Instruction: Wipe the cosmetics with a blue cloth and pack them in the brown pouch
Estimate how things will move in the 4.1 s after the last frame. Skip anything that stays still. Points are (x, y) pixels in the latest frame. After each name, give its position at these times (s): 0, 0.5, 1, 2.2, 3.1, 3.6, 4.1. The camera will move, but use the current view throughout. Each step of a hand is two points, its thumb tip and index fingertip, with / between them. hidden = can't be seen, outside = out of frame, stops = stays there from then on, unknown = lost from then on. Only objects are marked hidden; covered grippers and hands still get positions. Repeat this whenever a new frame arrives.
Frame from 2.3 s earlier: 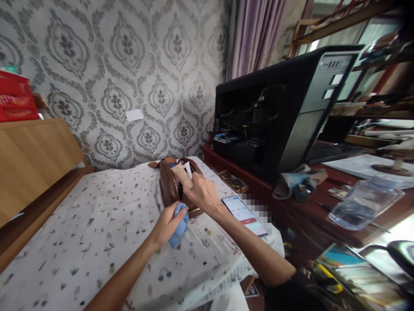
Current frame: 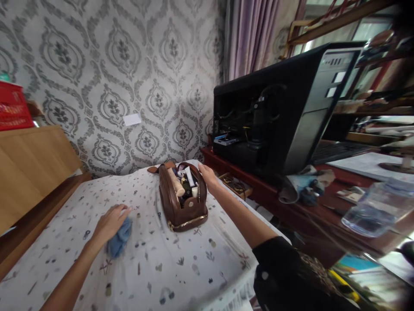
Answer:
blue cloth: (119, 238) (115, 228) stops
brown leather pouch: (183, 199) (183, 199) (185, 194) (187, 185) (190, 188) (196, 188) (195, 190)
left hand: (132, 207)/(128, 212) (158, 162)/(163, 170) (165, 155)/(166, 156) (171, 155)/(168, 155) (174, 156)/(173, 157) (179, 169)/(180, 165) unknown
right hand: (198, 163)/(194, 169) (178, 157)/(180, 161) (172, 153)/(171, 155) unknown

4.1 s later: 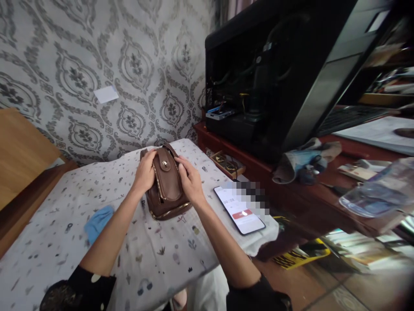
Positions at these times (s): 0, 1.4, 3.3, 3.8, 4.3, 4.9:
right hand: (179, 164)/(172, 158) (156, 187)/(173, 166) stops

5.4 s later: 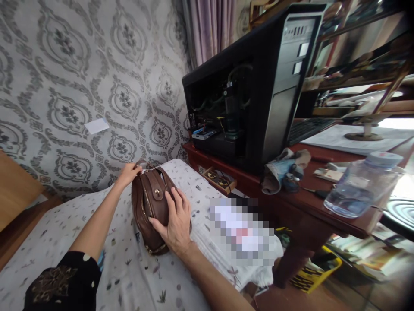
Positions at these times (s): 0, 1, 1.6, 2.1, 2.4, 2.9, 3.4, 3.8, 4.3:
brown leather pouch: (154, 207) (155, 207) (155, 207) (161, 211) (160, 211) (159, 212) (158, 214) (156, 211) (156, 212)
left hand: (142, 166)/(140, 167) (155, 160)/(153, 158) (158, 166)/(152, 170) (155, 166)/(152, 170) (155, 167)/(150, 171) (153, 167)/(149, 172) (155, 169)/(150, 176) (141, 170)/(137, 174) (135, 176)/(136, 180)
right hand: (150, 216)/(165, 192) (153, 215)/(164, 194) (154, 214)/(163, 194) (158, 176)/(156, 178) (159, 179)/(156, 180) (159, 177)/(155, 178) (160, 184)/(158, 181) (157, 207)/(163, 192) (151, 208)/(162, 190)

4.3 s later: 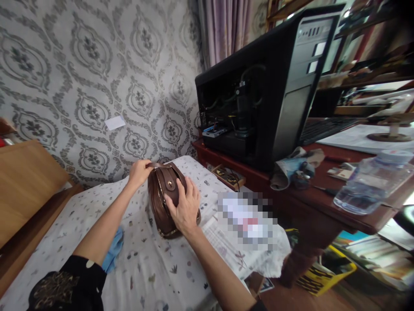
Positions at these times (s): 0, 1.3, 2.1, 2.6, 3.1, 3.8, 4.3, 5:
left hand: (152, 167)/(152, 171) (173, 166)/(169, 165) (164, 170)/(163, 166) (155, 173)/(157, 170) (164, 175)/(167, 170) (176, 173)/(173, 177) (154, 180)/(153, 185) (159, 182)/(163, 181)
right hand: (167, 194)/(176, 179) (165, 197)/(176, 182) (167, 199)/(176, 184) (155, 210)/(172, 186) (166, 205)/(180, 186) (171, 206)/(179, 190) (163, 210)/(185, 187) (183, 205)/(193, 188)

